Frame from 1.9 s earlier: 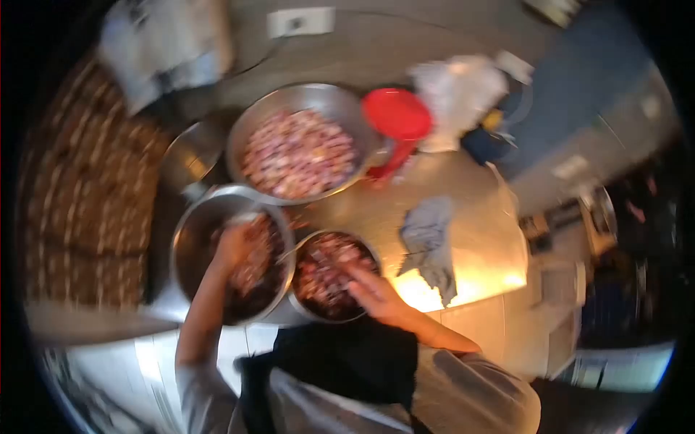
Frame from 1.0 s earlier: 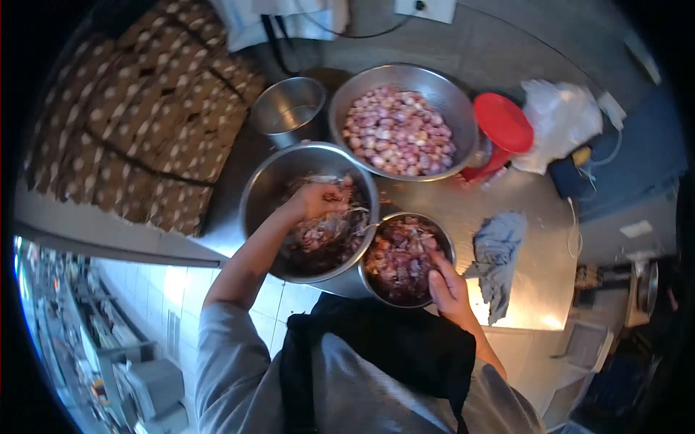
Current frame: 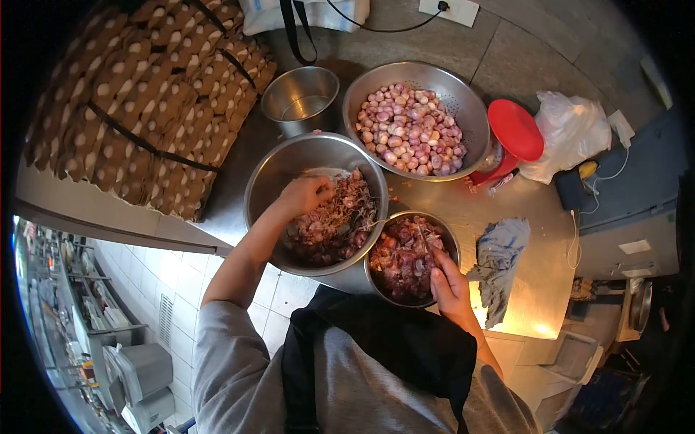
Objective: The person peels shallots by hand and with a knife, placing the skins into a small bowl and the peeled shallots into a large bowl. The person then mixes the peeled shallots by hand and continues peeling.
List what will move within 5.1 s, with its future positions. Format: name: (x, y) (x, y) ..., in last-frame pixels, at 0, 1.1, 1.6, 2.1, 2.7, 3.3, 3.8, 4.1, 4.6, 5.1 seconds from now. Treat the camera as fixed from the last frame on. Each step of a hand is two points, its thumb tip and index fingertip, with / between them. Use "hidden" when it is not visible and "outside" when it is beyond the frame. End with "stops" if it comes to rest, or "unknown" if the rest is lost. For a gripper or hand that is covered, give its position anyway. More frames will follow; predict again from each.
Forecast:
small paring knife: (424, 240) (418, 238) (437, 234) (416, 255) (433, 236) (439, 232) (438, 244) (421, 254) (422, 242) (432, 231)
small pale shallot: hidden (362, 214) (424, 240) (405, 241) (429, 250) (428, 249) (416, 243) (411, 243) (418, 250) (425, 251)
left hand: (333, 200)/(329, 195) (356, 199)/(365, 197) (415, 243)/(429, 227) (404, 244)/(407, 231) (422, 257)/(425, 241) (422, 254)/(426, 240) (411, 244)/(416, 231) (409, 242)/(412, 233) (421, 255)/(421, 246) (425, 255)/(422, 234)
right hand: (435, 269)/(434, 250) (430, 273)/(431, 249) (442, 274)/(443, 244) (427, 283)/(432, 254) (439, 267)/(436, 256) (447, 261)/(440, 256) (446, 272)/(441, 245) (430, 283)/(432, 256) (428, 271)/(433, 248) (438, 260)/(436, 253)

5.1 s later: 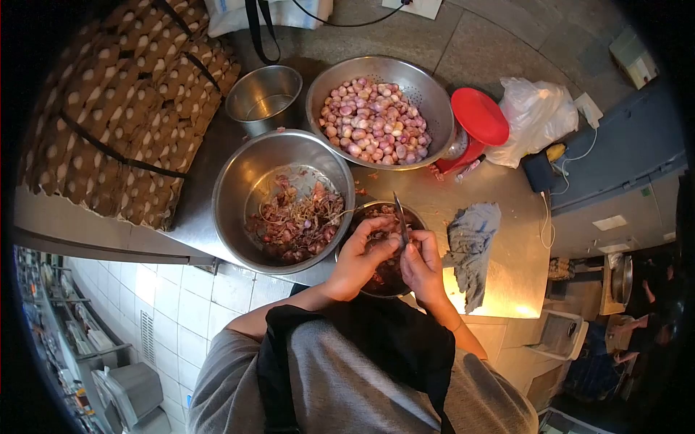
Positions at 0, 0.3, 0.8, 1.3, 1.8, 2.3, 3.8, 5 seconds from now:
small paring knife: (401, 218) (402, 219) (413, 233) (399, 240) (394, 241) (403, 241) (408, 227) (403, 225)
right hand: (410, 246)/(407, 240) (412, 246)/(408, 240) (420, 256)/(410, 233) (409, 267)/(408, 236) (407, 264)/(409, 237) (411, 266)/(407, 241) (418, 250)/(415, 229) (416, 253)/(413, 232)

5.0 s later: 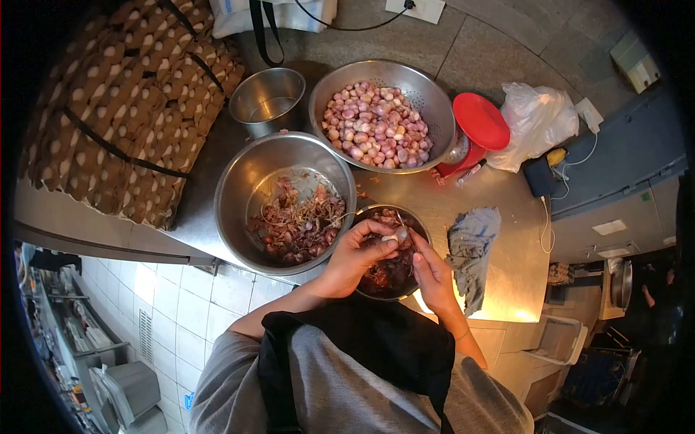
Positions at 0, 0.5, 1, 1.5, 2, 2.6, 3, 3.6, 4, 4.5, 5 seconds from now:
small paring knife: (404, 228) (415, 233) (402, 235) (417, 229) (414, 235) (422, 227) (419, 232) (408, 228) stops
small pale shallot: (393, 239) (396, 239) (393, 235) (397, 239) (398, 240) (395, 238) (395, 203) hidden hidden hidden hidden
left hand: (391, 242)/(392, 233) (393, 242)/(392, 228) (392, 242)/(391, 229) (398, 248)/(394, 230) (396, 247)/(391, 229) (395, 245)/(395, 229) (396, 215)/(392, 198) (312, 173)/(314, 159) (319, 240)/(330, 208) (309, 186)/(312, 166) (319, 214)/(316, 199)

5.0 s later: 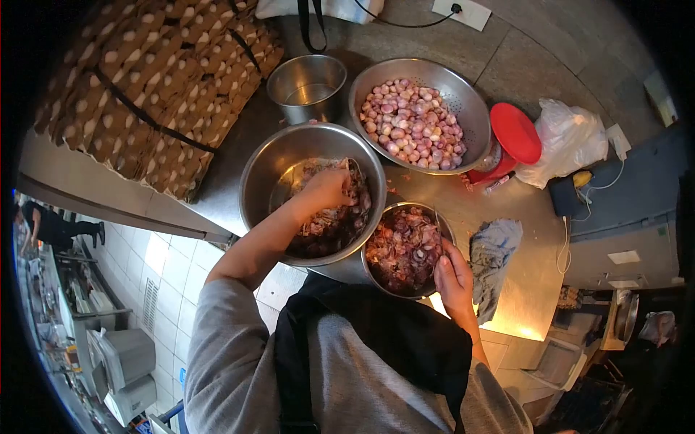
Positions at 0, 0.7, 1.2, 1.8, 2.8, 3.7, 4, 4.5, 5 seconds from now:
small paring knife: (439, 228) (415, 229) (425, 234) (446, 227) (421, 240) (439, 229) (453, 225) (428, 232) (429, 233)
small purple shallot: hidden (407, 217) (423, 239) (422, 232) (416, 239) (425, 239) (424, 234) (422, 239) (420, 239)
left hand: (348, 204)/(347, 189) (404, 225)/(404, 208) (424, 249)/(417, 235) (413, 230)/(423, 219) (417, 237)/(418, 230) (426, 243)/(428, 231) (418, 237)/(426, 223) (421, 242)/(419, 232) (421, 246)/(413, 232)
right hand: (443, 258)/(437, 242) (426, 270)/(423, 244) (431, 268)/(433, 243) (450, 256)/(444, 239) (430, 270)/(433, 242) (447, 254)/(443, 244) (458, 253)/(459, 228) (436, 267)/(435, 240) (436, 264)/(430, 245)

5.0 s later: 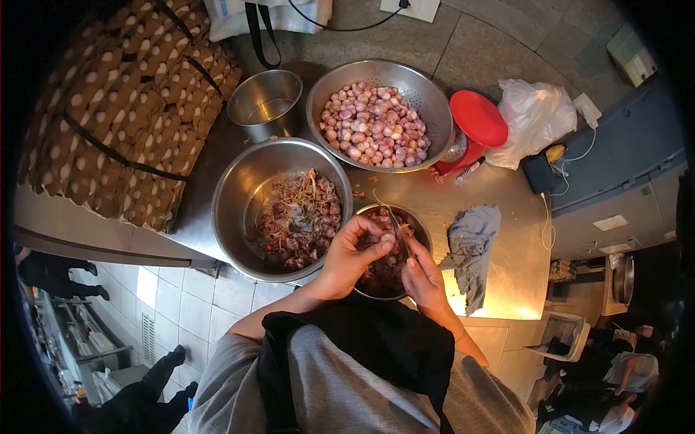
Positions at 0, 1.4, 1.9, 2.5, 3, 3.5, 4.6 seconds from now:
small paring knife: (399, 232) (420, 228) (416, 229) (421, 229) (395, 235) (414, 227) (398, 232)
left hand: (390, 247)/(380, 234) (385, 238)/(391, 224) (389, 244)/(397, 233) (384, 237)/(389, 223) (387, 242)/(385, 231) (390, 244)/(391, 232) (390, 246)/(390, 233)
right hand: (409, 262)/(402, 244) (428, 255)/(415, 235) (426, 255)/(414, 235) (427, 256)/(422, 234) (405, 263)/(404, 236) (421, 251)/(418, 232) (409, 260)/(407, 236)

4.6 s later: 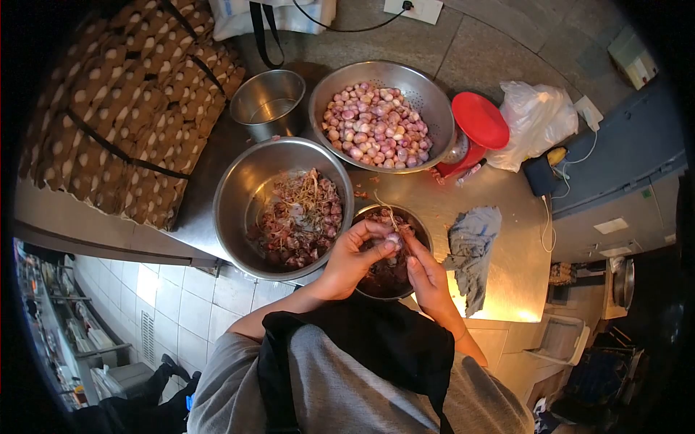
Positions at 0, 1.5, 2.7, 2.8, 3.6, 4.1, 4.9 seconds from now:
small paring knife: (399, 232) (400, 233) (423, 220) (423, 220) (396, 233) (404, 229) (407, 227)
left hand: (390, 246)/(391, 233) (392, 248)/(377, 236) (388, 241)/(383, 225) (387, 238)/(385, 224) (385, 241)/(375, 227) (386, 241)/(388, 228) (388, 240)/(393, 226)
right hand: (409, 260)/(407, 236) (408, 263)/(403, 242) (429, 244)/(424, 224) (429, 245)/(424, 224) (408, 259)/(407, 232) (412, 255)/(408, 234) (415, 255)/(413, 230)

